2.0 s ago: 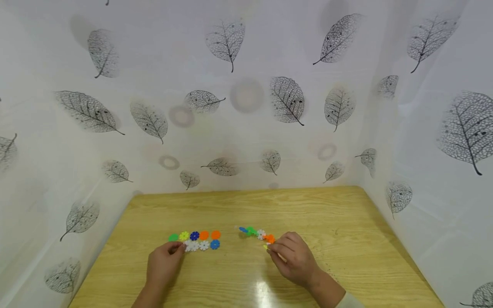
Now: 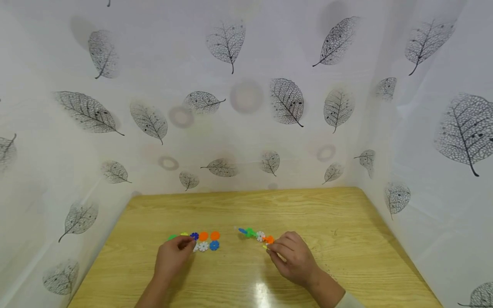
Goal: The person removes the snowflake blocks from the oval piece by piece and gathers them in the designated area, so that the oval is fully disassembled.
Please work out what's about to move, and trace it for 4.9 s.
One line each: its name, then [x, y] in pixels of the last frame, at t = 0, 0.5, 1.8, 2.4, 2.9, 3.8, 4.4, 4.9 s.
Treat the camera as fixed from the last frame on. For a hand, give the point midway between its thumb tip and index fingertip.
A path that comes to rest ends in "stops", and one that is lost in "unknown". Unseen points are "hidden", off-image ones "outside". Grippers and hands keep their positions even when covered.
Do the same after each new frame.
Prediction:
chain of interlocked snowflake blocks: [260, 236] [260, 237] [258, 237] [258, 238] [259, 241] [262, 246] stops
yellow snowflake block: [265, 247] [265, 247] [262, 249] [262, 249] [262, 248] [260, 247] [258, 247] [255, 247]
left hand: [194, 242] [218, 241] [260, 250] [262, 251] [259, 249] [256, 248] [255, 249] [251, 250]
right hand: [267, 251] [266, 250] [265, 253] [262, 254] [261, 253] [260, 251] stops

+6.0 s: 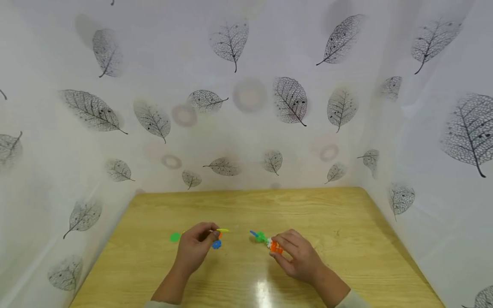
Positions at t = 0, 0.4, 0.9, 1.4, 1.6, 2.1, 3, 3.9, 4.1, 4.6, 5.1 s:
yellow snowflake block: [223, 230] [214, 231] [202, 232] [185, 237] [181, 239] [175, 244] [174, 247] hidden hidden [174, 248] [174, 248]
left hand: [219, 234] [210, 233] [196, 234] [180, 237] [175, 239] [169, 244] [167, 247] [191, 241] [201, 242] [223, 242] [244, 245]

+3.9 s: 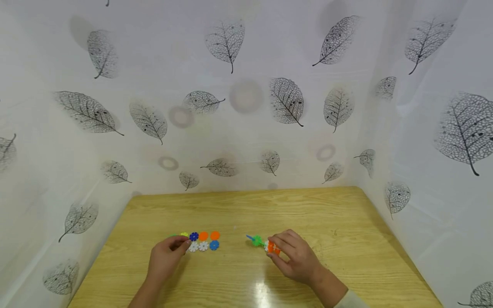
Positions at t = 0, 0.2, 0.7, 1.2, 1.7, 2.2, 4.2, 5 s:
orange snowflake block: [272, 247] [271, 247] [268, 249] [264, 249] [260, 251] [259, 251] [234, 235] [221, 241]
left hand: [189, 242] [199, 243] [221, 243] [242, 246] [256, 249] [255, 250] [233, 234] [218, 242]
right hand: [267, 248] [267, 248] [264, 249] [260, 251] [257, 251] [255, 251] [271, 244] [270, 245]

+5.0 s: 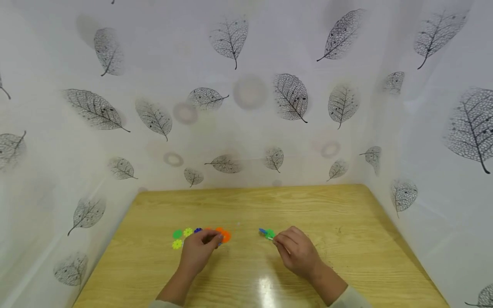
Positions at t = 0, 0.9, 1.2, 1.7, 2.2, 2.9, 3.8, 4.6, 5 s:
chain of interlocked snowflake blocks: [270, 234] [270, 235] [270, 235] [269, 235] [269, 235] [267, 237] [263, 239] stops
orange snowflake block: [225, 237] [217, 253] stops
white snowflake block: [271, 240] [270, 240] [270, 239] [269, 240] [269, 239] [267, 242] [263, 246] stops
left hand: [222, 238] [216, 251] [216, 251] [215, 251] [218, 247] [242, 246] [259, 250] stops
right hand: [273, 242] [273, 242] [273, 242] [273, 242] [271, 242] [269, 245] [266, 248] [263, 251] [262, 251]

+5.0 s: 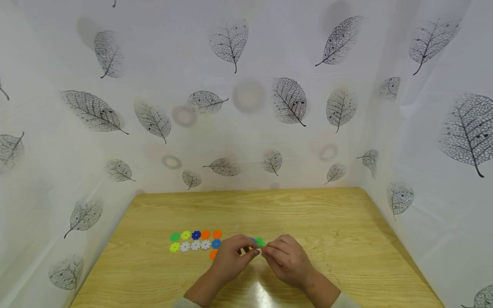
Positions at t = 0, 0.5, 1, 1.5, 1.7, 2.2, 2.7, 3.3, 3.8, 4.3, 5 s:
chain of interlocked snowflake blocks: [260, 242] [266, 252] [265, 252] [264, 253] [263, 254] [270, 250] [271, 248] [270, 249] stops
white snowflake block: [259, 250] [258, 248] [257, 248] [255, 250] [253, 251] [231, 236] [229, 237] [212, 244] [203, 252] stops
left hand: [259, 252] [258, 252] [255, 252] [253, 253] [252, 254] [234, 239] [227, 241] [209, 244] [200, 251] stops

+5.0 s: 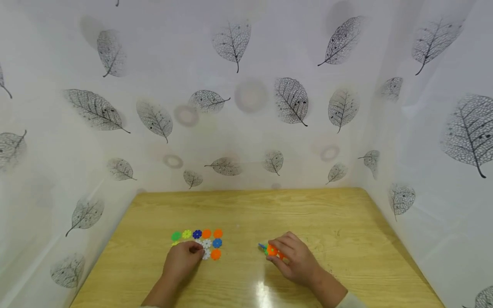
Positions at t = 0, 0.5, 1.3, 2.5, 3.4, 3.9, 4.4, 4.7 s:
chain of interlocked snowflake blocks: [269, 250] [268, 250] [265, 251] [261, 250] [259, 250] [258, 250] [258, 251] [265, 243]
orange snowflake block: [272, 250] [270, 251] [264, 257] [257, 255] [255, 254] [254, 254] [247, 251] [229, 241]
left hand: [203, 252] [217, 250] [253, 256] [254, 256] [253, 256] [250, 257] [242, 251] [225, 244]
right hand: [266, 251] [264, 252] [258, 258] [260, 260] [262, 258] [262, 257] [266, 252] [275, 247]

